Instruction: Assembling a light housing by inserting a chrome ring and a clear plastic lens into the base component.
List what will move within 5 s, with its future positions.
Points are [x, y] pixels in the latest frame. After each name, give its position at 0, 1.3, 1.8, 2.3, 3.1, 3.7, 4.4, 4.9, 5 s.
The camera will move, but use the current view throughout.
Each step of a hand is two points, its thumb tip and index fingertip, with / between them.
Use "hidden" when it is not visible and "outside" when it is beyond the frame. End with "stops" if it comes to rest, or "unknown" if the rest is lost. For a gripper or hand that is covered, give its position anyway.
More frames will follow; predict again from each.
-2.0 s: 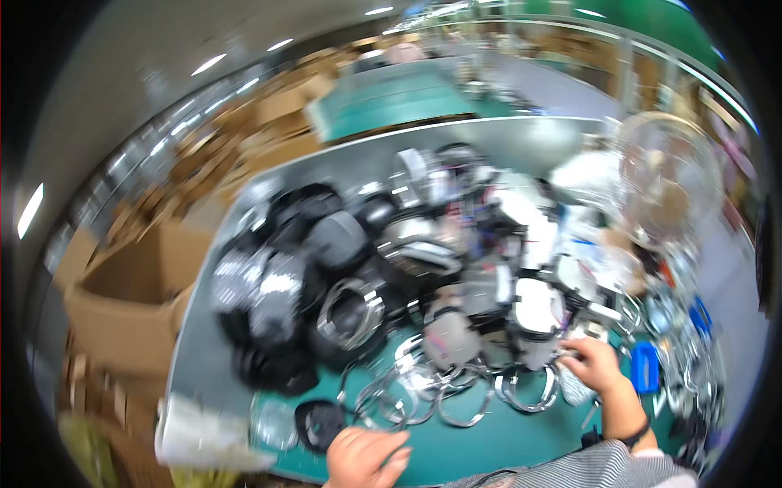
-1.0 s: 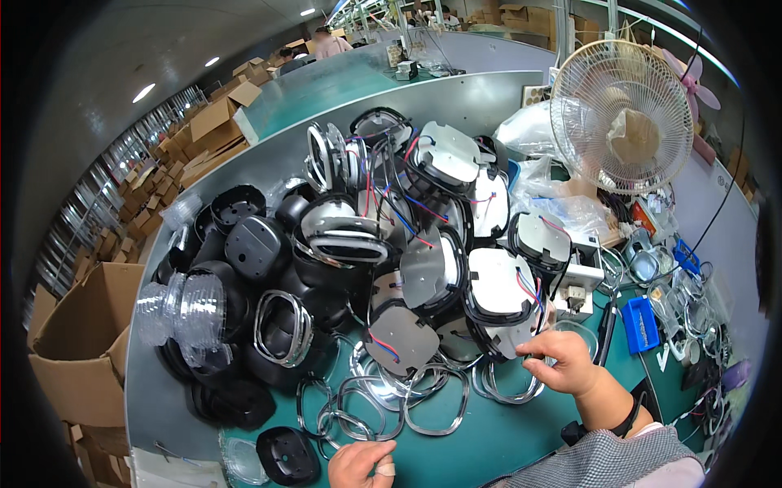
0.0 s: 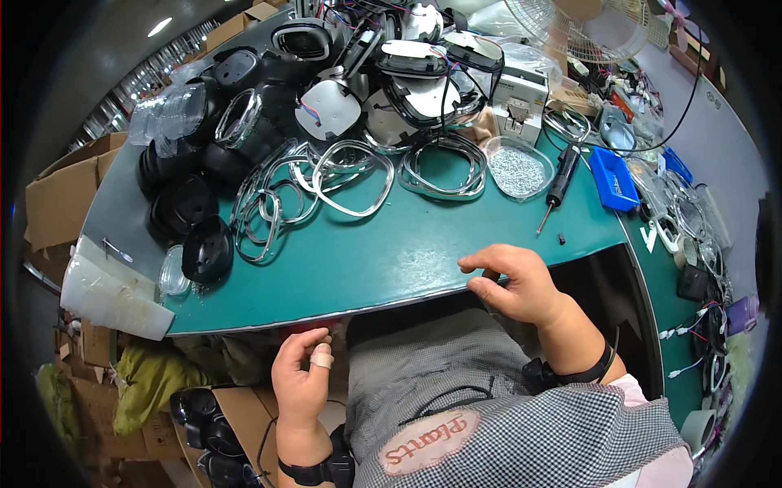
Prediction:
light module with white ring and wires: [413, 60] [439, 22] [394, 150] [363, 288] [350, 294] [276, 275] [266, 292] [259, 311] [255, 313]
black plastic housing shell: [208, 251] [208, 251] [208, 251] [208, 251] [208, 251] [208, 251] [208, 251] [204, 249] [195, 240]
left hand: [322, 346]/[323, 332] [327, 285]/[333, 282] [330, 275]/[327, 261] [332, 293]/[332, 266] [329, 315]/[340, 289] [263, 289]/[274, 268] [243, 299]/[267, 276] [237, 309]/[267, 284] [234, 313]/[265, 289]
right hand: [473, 286]/[467, 265] [465, 26]/[475, 15] [441, 132]/[426, 143] [391, 293]/[395, 273] [404, 327]/[381, 289] [372, 326]/[359, 295] [242, 197]/[243, 188] [234, 261]/[227, 258] [226, 260]/[221, 258]

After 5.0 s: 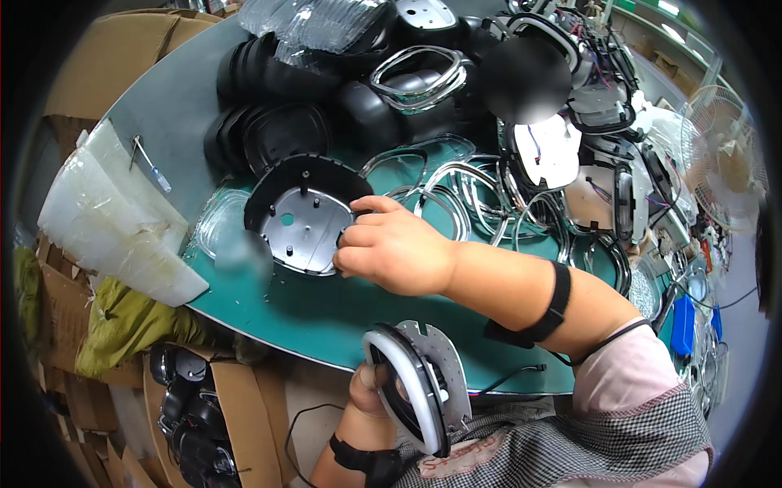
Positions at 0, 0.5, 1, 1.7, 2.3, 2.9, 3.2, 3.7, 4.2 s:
light module with white ring and wires: [414, 387] [351, 375] [259, 467] outside [534, 464] [526, 473] [544, 481] [453, 472] outside
black plastic housing shell: [308, 216] [545, 330] [574, 333] [586, 319] [568, 336] [564, 342] [556, 350] [564, 366] [564, 380]
left hand: [369, 371]/[417, 344] [348, 350]/[391, 330] [265, 424]/[305, 407] outside/[540, 443] [522, 436]/[584, 386] outside/[563, 393] [529, 461]/[593, 390] outside/[473, 380] outside/[568, 438]
right hand: [357, 273]/[351, 267] [530, 395]/[521, 376] [598, 368]/[593, 361] [599, 339]/[603, 332] [601, 345]/[606, 315] [589, 370]/[598, 319] [583, 380]/[589, 324] [594, 394]/[593, 334] [598, 403]/[590, 343]

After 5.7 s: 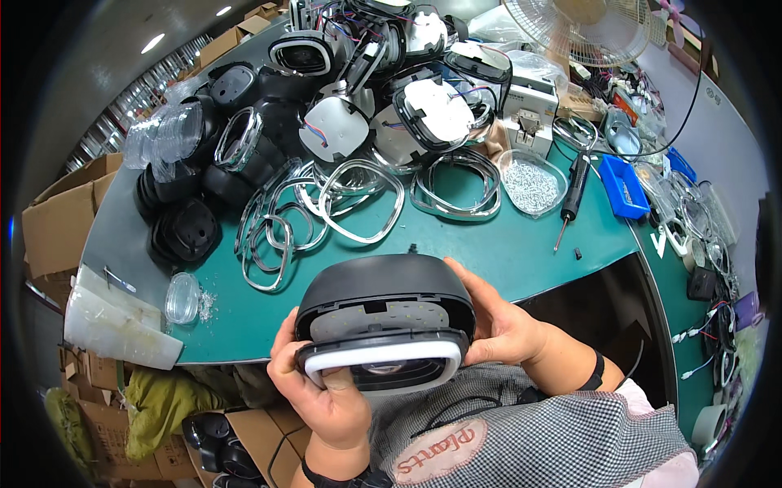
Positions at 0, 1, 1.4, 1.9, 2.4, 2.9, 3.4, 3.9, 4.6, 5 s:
light module with white ring and wires: [381, 351] [397, 336] [406, 337] [419, 350] [405, 331] [342, 303] [352, 308] [328, 303] [342, 309] [314, 329]
black plastic housing shell: [385, 290] [396, 317] [403, 321] [416, 327] [404, 317] [343, 298] [350, 301] [325, 293] [340, 300] [318, 312]
stack of clear plastic lenses: [178, 132] [178, 132] [178, 132] [178, 132] [178, 132] [178, 132] [178, 132] [171, 138] [190, 114] [356, 180]
left hand: [339, 367]/[307, 339] [369, 352]/[331, 295] [382, 355]/[348, 304] [390, 389]/[351, 308] [395, 362]/[349, 309] [319, 322]/[303, 291] [327, 323]/[319, 292] [306, 317]/[314, 287] [318, 323]/[317, 291] [285, 344]/[303, 308]
right hand: [467, 364]/[446, 260] [452, 335]/[433, 267] [442, 335]/[441, 272] [469, 364]/[463, 268] [422, 403]/[384, 340] [398, 323]/[385, 307] [217, 157]/[202, 140] [178, 142]/[157, 144] [207, 103]/[180, 78] [356, 151]/[367, 140]

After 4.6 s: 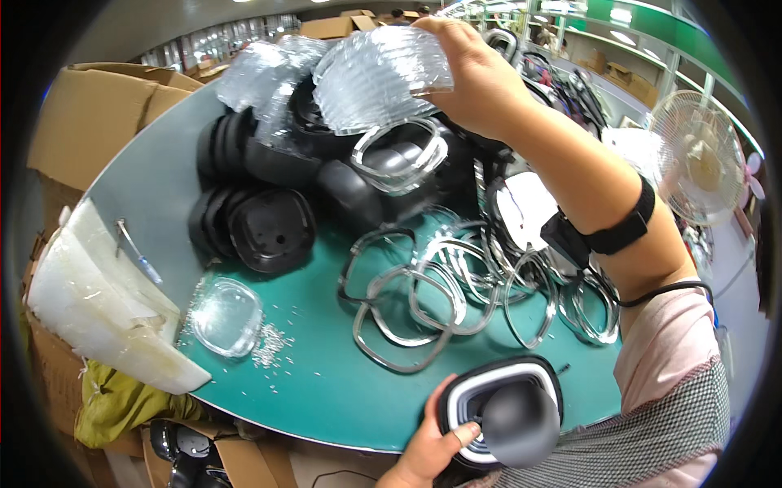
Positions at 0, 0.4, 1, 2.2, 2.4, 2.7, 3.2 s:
light module with white ring and wires: [501, 412] [473, 432] outside outside outside outside [529, 449]
black plastic housing shell: [501, 403] [481, 415] [475, 482] outside outside [453, 484] [527, 453]
stack of clear plastic lenses: [381, 79] [548, 281] [353, 343] [352, 377] stops
single clear plastic lens: hidden hidden hidden [347, 373] [336, 357] [454, 393] [551, 431]
left hand: [475, 425]/[455, 381] [449, 452]/[447, 402] outside/[423, 458] outside/[421, 476] outside/[417, 473] outside/[399, 471] [518, 465]/[488, 422]
right hand: [427, 85]/[419, 23] [595, 269]/[571, 245] [407, 351]/[405, 293] [380, 423]/[314, 349] [363, 412]/[317, 308] [498, 447]/[445, 335] [572, 475]/[566, 410]

